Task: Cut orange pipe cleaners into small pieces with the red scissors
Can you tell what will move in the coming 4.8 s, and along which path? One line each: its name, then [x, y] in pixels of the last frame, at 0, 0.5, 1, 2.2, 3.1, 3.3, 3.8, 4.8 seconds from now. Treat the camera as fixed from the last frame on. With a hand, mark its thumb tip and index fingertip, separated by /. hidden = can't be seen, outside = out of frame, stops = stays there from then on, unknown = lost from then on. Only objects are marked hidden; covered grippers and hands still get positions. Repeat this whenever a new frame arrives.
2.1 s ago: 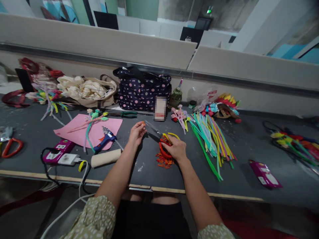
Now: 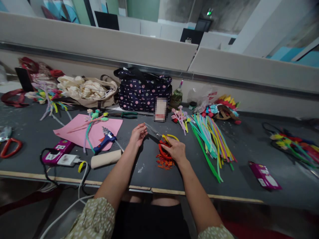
red and yellow handled scissors: [161, 139] [160, 138] [159, 137] [165, 134] [175, 130] [175, 130] [175, 129] [181, 127]
small orange pipe cleaner piece: [145, 125] [144, 126] [132, 126] hidden hidden hidden hidden hidden
left hand: [147, 127]/[145, 125] [146, 127]/[144, 126] [134, 126]/[132, 125] unknown
right hand: [162, 144]/[165, 136] [161, 144]/[163, 137] [161, 143]/[164, 137] [167, 137]/[170, 134] [175, 132]/[177, 135] [175, 132]/[176, 136] [175, 132]/[177, 136] [180, 131]/[179, 132]

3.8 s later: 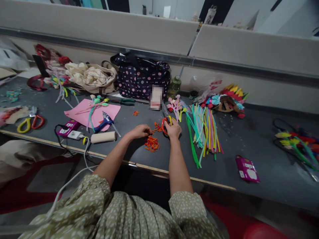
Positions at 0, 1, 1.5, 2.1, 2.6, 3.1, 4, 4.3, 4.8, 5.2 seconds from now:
red and yellow handled scissors: [166, 118] [173, 117] [172, 117] [170, 117] [161, 119] [152, 123] stops
small orange pipe cleaner piece: hidden hidden hidden [153, 123] [141, 113] [136, 111] stops
left hand: [150, 137]/[152, 135] [156, 130]/[156, 129] [155, 122]/[155, 123] [153, 125]/[154, 125] [143, 114]/[143, 114] [136, 111]/[136, 111] stops
right hand: [166, 121]/[168, 124] [170, 120]/[171, 121] [170, 120]/[171, 120] [168, 120]/[171, 119] [159, 123]/[163, 119] [153, 128]/[155, 122] [153, 129]/[154, 123] stops

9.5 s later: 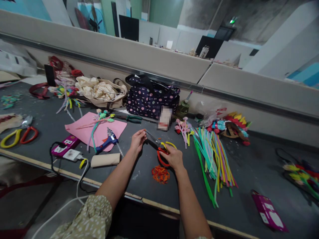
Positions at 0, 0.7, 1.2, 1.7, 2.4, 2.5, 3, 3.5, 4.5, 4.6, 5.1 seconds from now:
red and yellow handled scissors: [160, 145] [160, 145] [160, 145] [160, 144] [163, 143] [163, 143] [170, 141] [179, 139] [182, 140] [181, 140] [177, 143]
small orange pipe cleaner piece: [144, 131] [144, 131] [145, 132] [145, 132] [143, 132] [144, 132] [151, 134] hidden hidden hidden hidden
left hand: [146, 132]/[145, 131] [146, 132]/[145, 131] [146, 132]/[145, 131] [147, 133]/[145, 131] [144, 131]/[142, 131] [143, 131]/[142, 131] [152, 136]/[151, 134] [162, 157]/[162, 156] [158, 144]/[161, 141] [157, 142]/[159, 139] [151, 136]/[151, 132]
right hand: [161, 152]/[163, 144] [161, 152]/[162, 145] [161, 151]/[162, 146] [161, 152]/[163, 145] [162, 151]/[167, 142] [163, 150]/[168, 142] [170, 145]/[175, 143] [176, 142]/[179, 139] [179, 140]/[177, 142] [178, 140]/[177, 143] [173, 143]/[176, 140]

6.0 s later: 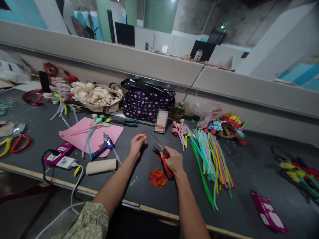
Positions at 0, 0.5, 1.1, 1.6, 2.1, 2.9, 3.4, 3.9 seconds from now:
left hand: [146, 137]/[145, 136] [147, 137]/[146, 136] [148, 138]/[146, 137] [147, 138]/[146, 137] [147, 138]/[146, 137] [139, 135]/[138, 135] [143, 138]/[141, 138] [144, 136]/[142, 135]
right hand: [162, 153]/[163, 149] [161, 155]/[161, 149] [160, 155]/[161, 149] [159, 155]/[160, 150] [158, 156]/[160, 151] [166, 153]/[165, 143] stops

